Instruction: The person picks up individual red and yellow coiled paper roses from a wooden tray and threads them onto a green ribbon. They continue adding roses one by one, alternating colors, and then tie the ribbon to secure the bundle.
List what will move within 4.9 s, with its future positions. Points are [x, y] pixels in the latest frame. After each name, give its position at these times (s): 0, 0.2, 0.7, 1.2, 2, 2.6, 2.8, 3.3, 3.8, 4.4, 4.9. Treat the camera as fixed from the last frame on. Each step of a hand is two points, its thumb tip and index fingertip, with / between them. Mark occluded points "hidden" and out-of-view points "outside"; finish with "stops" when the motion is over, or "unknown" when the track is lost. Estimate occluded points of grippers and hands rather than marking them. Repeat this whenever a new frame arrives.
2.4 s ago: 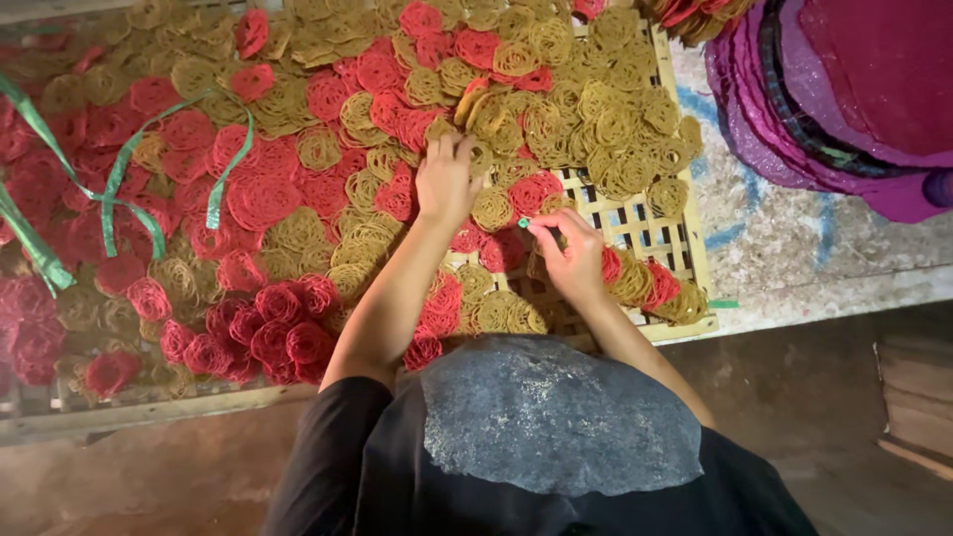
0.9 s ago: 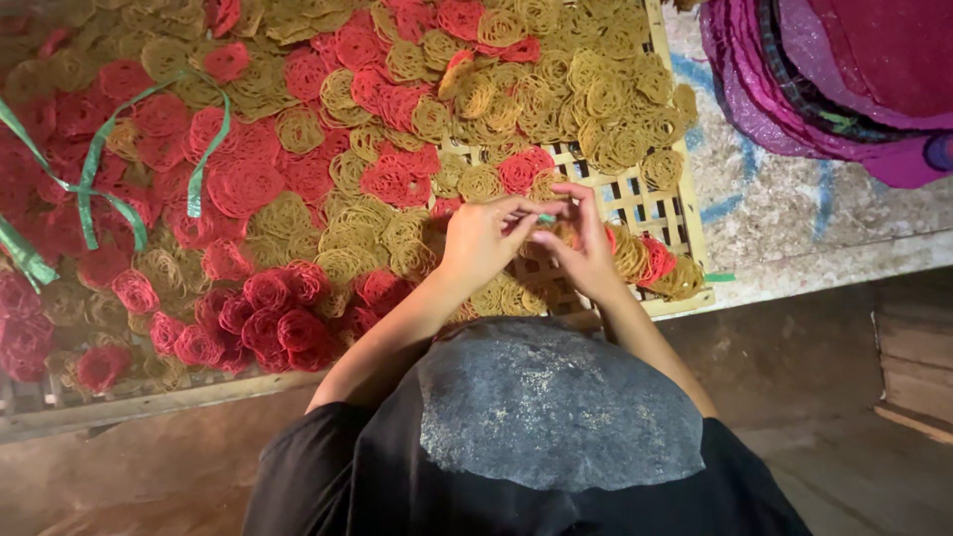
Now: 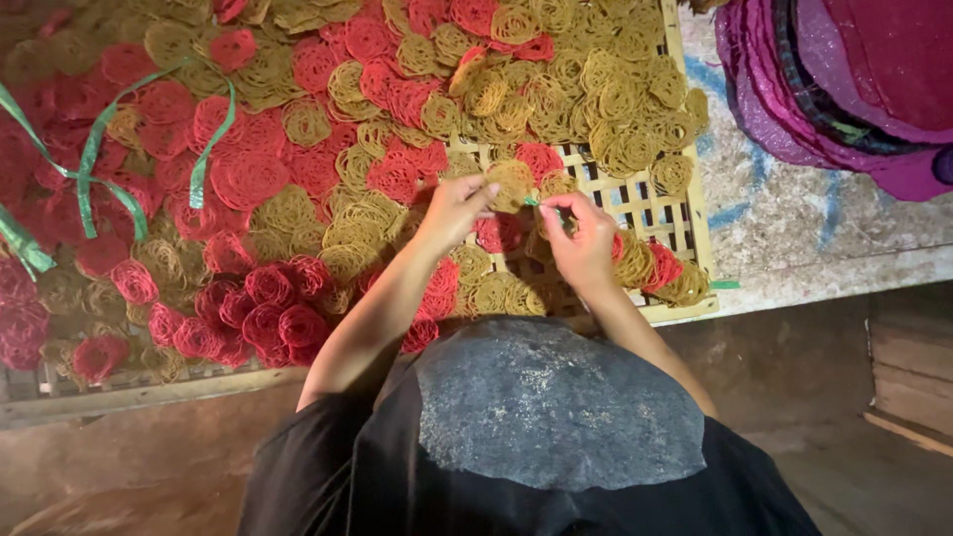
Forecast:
yellow coiled rose: [509, 185] [523, 197] [515, 226] [500, 219] hidden hidden hidden hidden hidden hidden hidden
yellow coiled rose: [460, 168] [460, 168] [460, 168] [460, 168] [507, 207] [526, 210] [530, 216] [563, 215] hidden hidden hidden
red coiled rose: [539, 162] [539, 162] [539, 162] [539, 162] [539, 162] [539, 162] [539, 162] [539, 162] [539, 162] [539, 174] [526, 198]
left hand: [495, 186]/[504, 179] [502, 194]/[515, 192] [504, 215]/[509, 211] [471, 201]/[481, 187] [493, 195]/[509, 176] [513, 213]/[534, 186] [514, 217]/[530, 200] [530, 215]/[538, 206] [520, 221]/[531, 209] [516, 177]/[528, 166] [510, 197]/[514, 184]
right hand: [549, 207]/[551, 203] [546, 208]/[550, 205] [547, 211]/[549, 207] [545, 219]/[549, 215] [526, 218]/[531, 214] [526, 222]/[538, 219] [534, 218]/[545, 200] [572, 239]/[567, 215] [543, 226]/[543, 219] [561, 215]/[565, 212] [544, 215]/[550, 211]

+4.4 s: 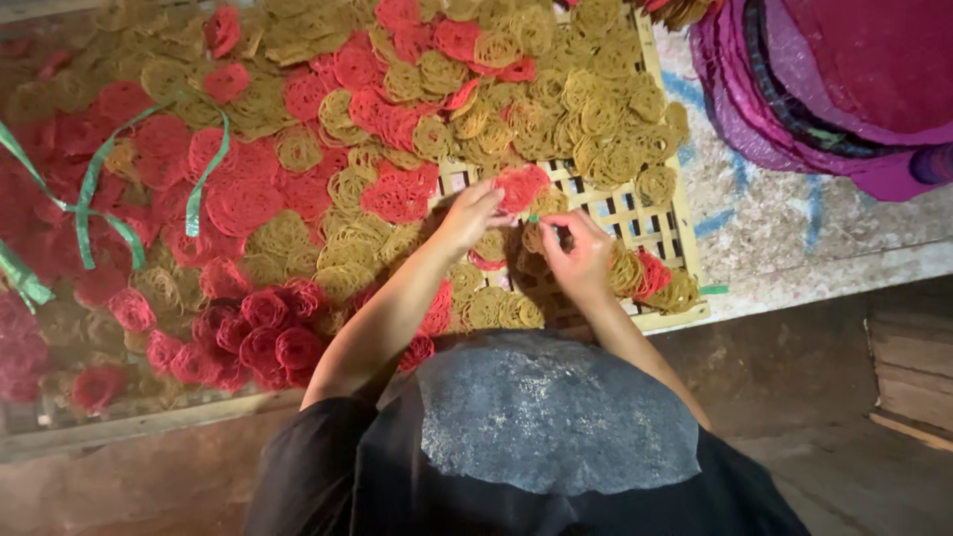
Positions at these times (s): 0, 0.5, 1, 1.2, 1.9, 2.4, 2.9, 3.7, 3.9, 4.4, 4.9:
red coiled rose: [520, 188] [509, 211] [509, 213] [508, 212] [514, 207] [516, 211] [519, 213] [508, 212] [507, 206] [517, 217] [525, 216]
left hand: [502, 191]/[514, 179] [497, 210]/[501, 197] [503, 215]/[508, 201] [502, 210]/[508, 196] [517, 224]/[506, 198] [512, 219]/[513, 204] [515, 220]/[514, 207] [506, 231]/[503, 209] [501, 226]/[495, 206] [507, 233]/[507, 212] [517, 235]/[517, 213]
right hand: [545, 226]/[549, 222] [529, 227]/[534, 222] [527, 226]/[531, 220] [529, 230]/[531, 221] [524, 234]/[529, 222] [528, 235]/[532, 224] [524, 238]/[528, 228] [541, 228]/[542, 227] [551, 222]/[554, 221] [527, 226]/[533, 224] [528, 224]/[528, 222]

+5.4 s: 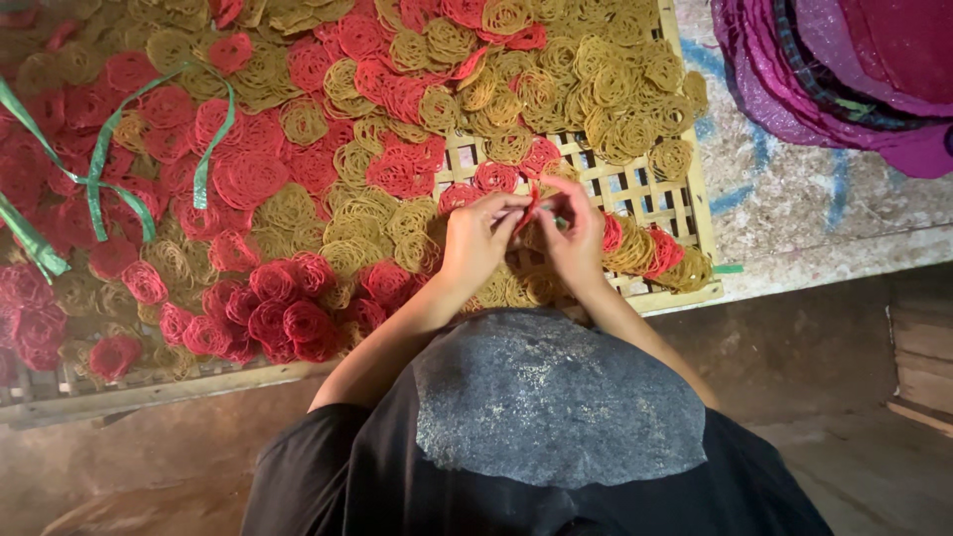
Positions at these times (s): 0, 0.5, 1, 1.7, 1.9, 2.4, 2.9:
red coiled rose: [530, 203] [548, 211] [546, 209] hidden hidden hidden hidden
red coiled rose: hidden [389, 178] [389, 178] [500, 187] [503, 191] [515, 206] [544, 214]
left hand: [521, 213]/[527, 199] [525, 206]/[524, 199] [474, 201]/[470, 178] [488, 198]/[485, 180] [498, 205]/[497, 186] [501, 209]/[513, 194] [521, 207]/[527, 200]
right hand: [539, 209]/[542, 191] [557, 225]/[562, 195] [541, 212]/[540, 208] [527, 209]/[528, 202] [525, 208]/[526, 199] [524, 212]/[524, 202] [566, 217]/[560, 208]

